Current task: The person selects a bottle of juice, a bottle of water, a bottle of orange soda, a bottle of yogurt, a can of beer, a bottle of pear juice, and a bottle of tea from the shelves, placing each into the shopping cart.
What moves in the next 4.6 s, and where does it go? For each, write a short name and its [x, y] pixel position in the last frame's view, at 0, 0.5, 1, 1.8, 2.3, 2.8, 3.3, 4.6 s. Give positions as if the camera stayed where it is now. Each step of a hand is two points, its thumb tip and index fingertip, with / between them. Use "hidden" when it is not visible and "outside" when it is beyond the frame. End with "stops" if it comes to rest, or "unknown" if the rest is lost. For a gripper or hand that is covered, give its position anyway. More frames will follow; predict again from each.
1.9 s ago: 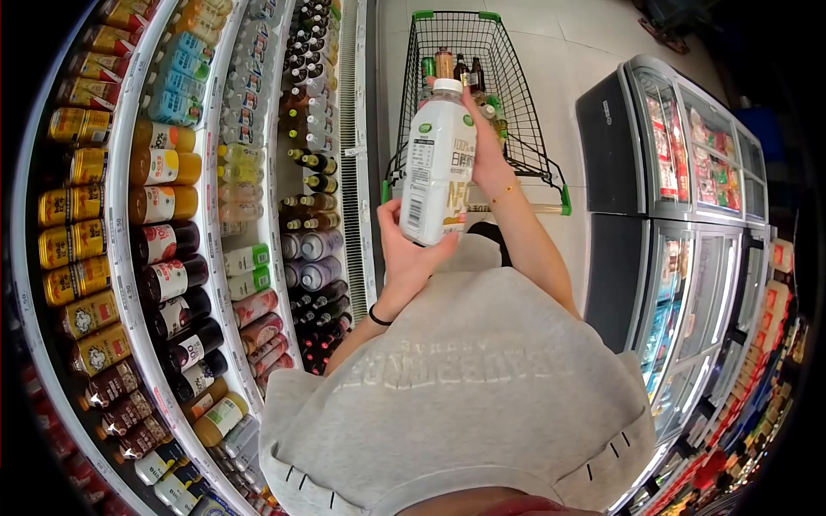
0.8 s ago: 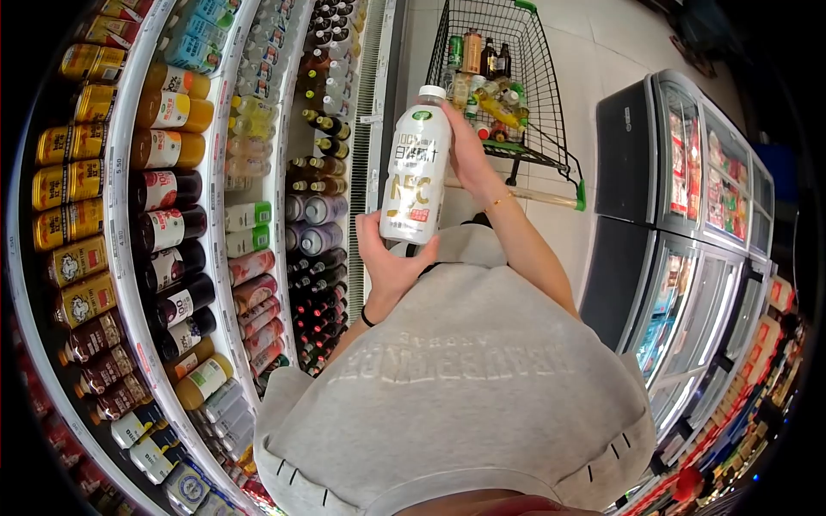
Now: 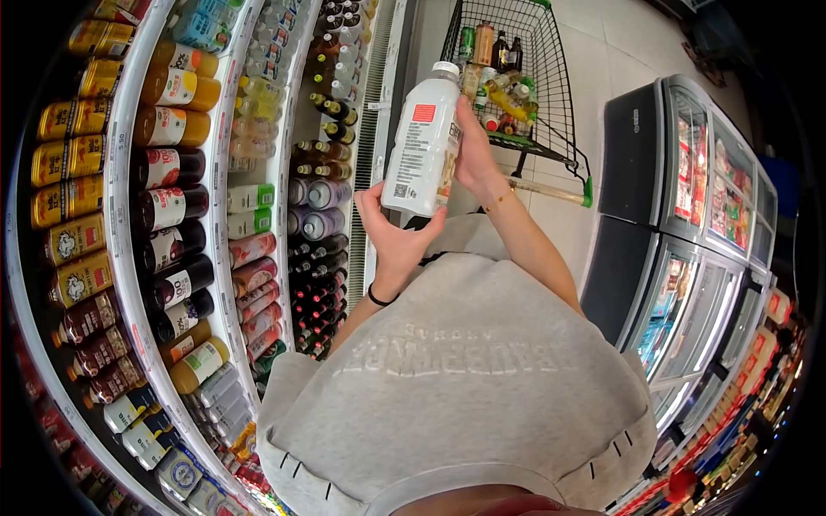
white NFC juice bottle: [423, 143] [423, 151] [438, 163] [454, 190] [516, 110] [508, 73] [517, 47] [524, 42]
left hand: [441, 212]/[391, 182] [444, 221]/[386, 185] [441, 221]/[423, 175] [418, 235]/[422, 192] [479, 129]/[482, 98] [490, 97]/[480, 83] [521, 68]/[503, 58] [518, 69]/[514, 52]
right hand: [458, 99]/[432, 97] [434, 133]/[430, 101] [443, 188]/[449, 107] [473, 198]/[483, 148] [515, 123]/[530, 90] [507, 68]/[518, 59] [513, 36]/[525, 37] [515, 49]/[537, 39]

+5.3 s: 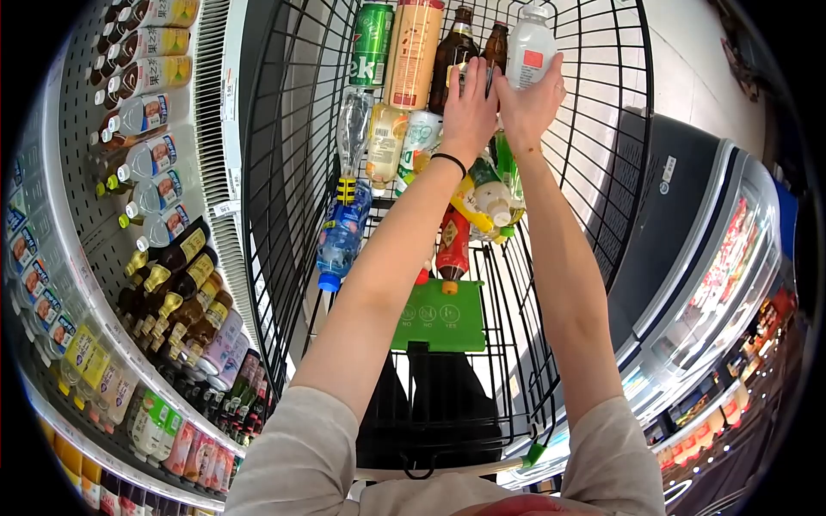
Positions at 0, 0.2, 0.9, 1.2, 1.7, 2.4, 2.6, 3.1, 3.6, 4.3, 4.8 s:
white NFC juice bottle: [530, 57] [530, 55] [529, 52] [531, 49] [531, 45] [539, 49] [538, 51] [556, 17] outside [538, 5] [542, 15]
left hand: [497, 106]/[494, 69] [496, 107]/[493, 69] [490, 90]/[492, 52] [488, 71]/[494, 34] [491, 68]/[496, 29] [494, 72]/[495, 31] [495, 72]/[494, 31] [501, 87]/[504, 51] [504, 100]/[501, 64] [500, 106]/[500, 70] [495, 98]/[502, 67]
right hand: [502, 73]/[562, 56] [502, 72]/[564, 51] [508, 78]/[557, 50] [507, 75]/[558, 48] [509, 71]/[556, 43] [504, 76]/[567, 63] [508, 77]/[569, 64] [515, 33]/[586, 31] [505, 19]/outside [501, 18]/[562, 18] [524, 13]/[598, 22]

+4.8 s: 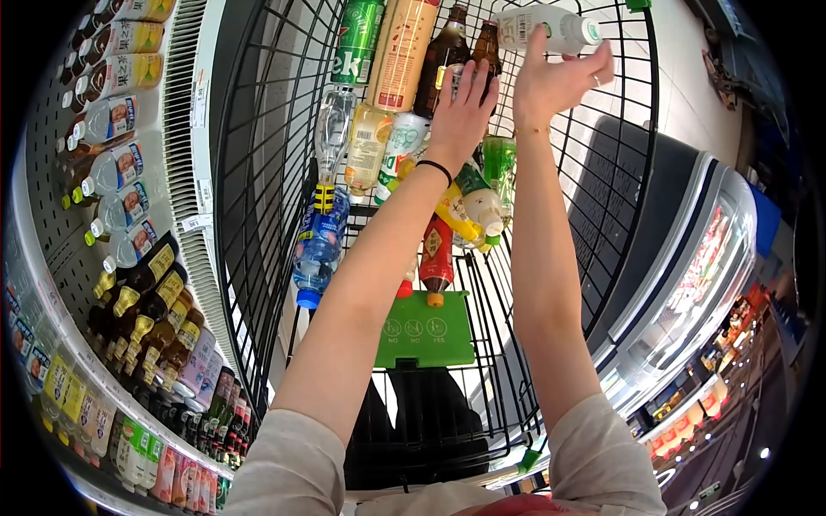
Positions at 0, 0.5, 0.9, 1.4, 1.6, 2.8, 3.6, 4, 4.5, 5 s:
white NFC juice bottle: [547, 30] outside stops
wire shopping cart with green trim: [432, 206] [432, 206] [432, 206] [432, 206] [434, 206] [469, 163] [486, 101] [476, 58] [465, 17] outside
left hand: [485, 111]/[495, 80] [478, 133]/[484, 106] [454, 284]/[475, 236] outside [322, 512]/[315, 503] [332, 493]/[320, 476] [336, 478]/[318, 456] [314, 450]/[301, 429] [294, 375]/[287, 365] [107, 444]/[101, 428]
right hand: [530, 26]/[605, 43] [623, 36]/[637, 31] [556, 303]/[576, 281] outside [455, 493]/[457, 485] [480, 460]/[481, 452] [516, 436]/[515, 426] [539, 388]/[536, 383] [551, 333]/[554, 334] unknown

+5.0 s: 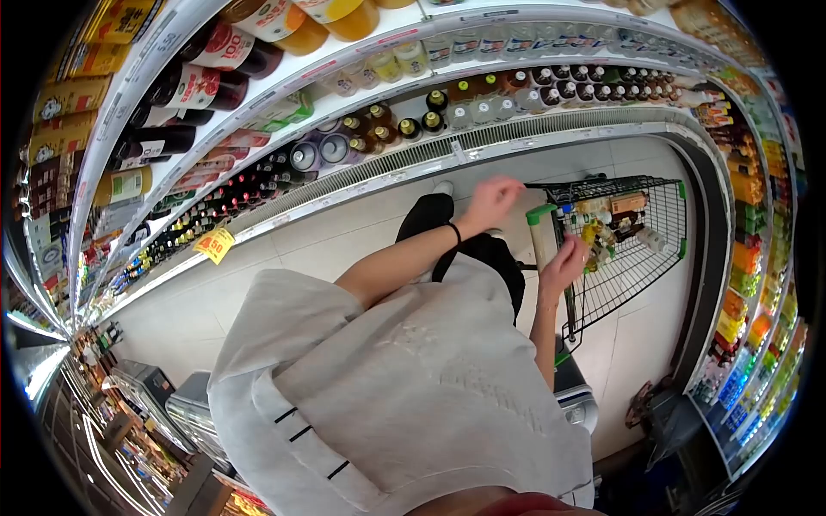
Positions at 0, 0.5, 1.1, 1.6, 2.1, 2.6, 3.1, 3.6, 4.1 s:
yellow-label soda water bottle: [410, 59] [401, 65] [440, 85] [550, 256] [586, 344] [589, 351] [591, 342] [595, 341] [597, 338]
left hand: [514, 189]/[520, 189] [402, 78]/[419, 78] [415, 85]/[438, 91] [508, 197]/[517, 222] [544, 343]/[554, 324] [553, 357]/[563, 338] [550, 352]/[571, 324] [555, 352]/[569, 330] [553, 350]/[568, 320]
right hand: [570, 241]/[568, 234] [399, 54]/[409, 39] [458, 94]/[462, 75] [597, 291]/[603, 275] [620, 352]/[624, 328] [621, 348]/[621, 330] [627, 344]/[623, 321] [630, 343]/[630, 320] [631, 340]/[626, 313]

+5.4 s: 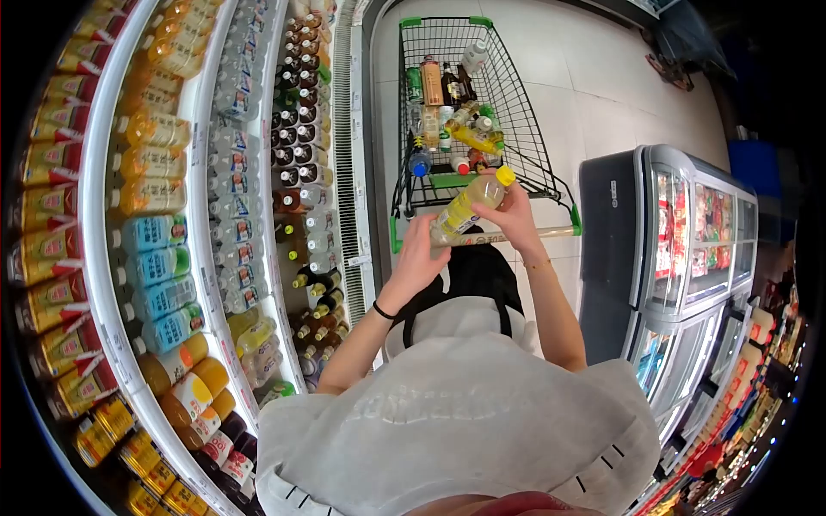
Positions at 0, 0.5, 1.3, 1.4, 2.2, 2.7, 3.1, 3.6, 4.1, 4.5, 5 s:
yellow-label soda water bottle: [471, 206] [490, 92] [480, 68] stops
left hand: [446, 246]/[436, 217] [475, 91]/[478, 99] [466, 69]/[474, 73] [466, 69]/[474, 72] [469, 77]/[473, 76] [476, 112]/[482, 115] [448, 200]/[449, 192] [421, 251]/[422, 241] [420, 246]/[421, 247] [417, 245]/[422, 241] [414, 225]/[419, 221]
right hand: [474, 207]/[481, 175] [490, 93]/[494, 75] [487, 68]/[482, 60] [484, 67]/[480, 59] [485, 69]/[482, 59] [487, 107]/[483, 98] [496, 191]/[494, 180] [501, 226]/[504, 228] [501, 224]/[506, 232] [501, 220]/[507, 228] [496, 203]/[502, 211]

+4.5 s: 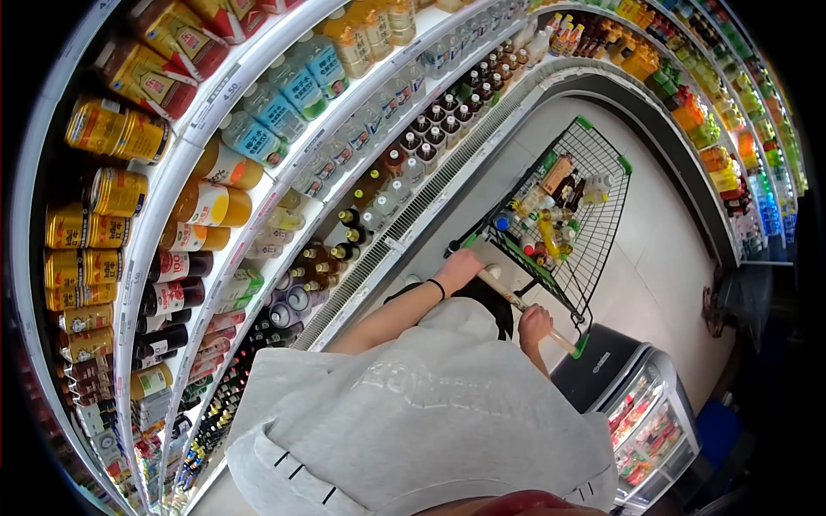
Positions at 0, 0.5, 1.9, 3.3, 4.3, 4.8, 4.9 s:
wire shopping cart with green trim: [559, 222] [563, 213] [592, 173] [613, 163] [574, 181] stops
left hand: [473, 270]/[477, 271] [484, 256]/[489, 256] [524, 193]/[534, 192] [564, 179]/[569, 178] [591, 203]/[589, 205] [590, 202]/[584, 206] [595, 198]/[588, 202]
right hand: [535, 305]/[533, 313] [542, 291]/[540, 300] [583, 231]/[580, 240] [615, 211]/[616, 210] [581, 214]/[582, 221] stops

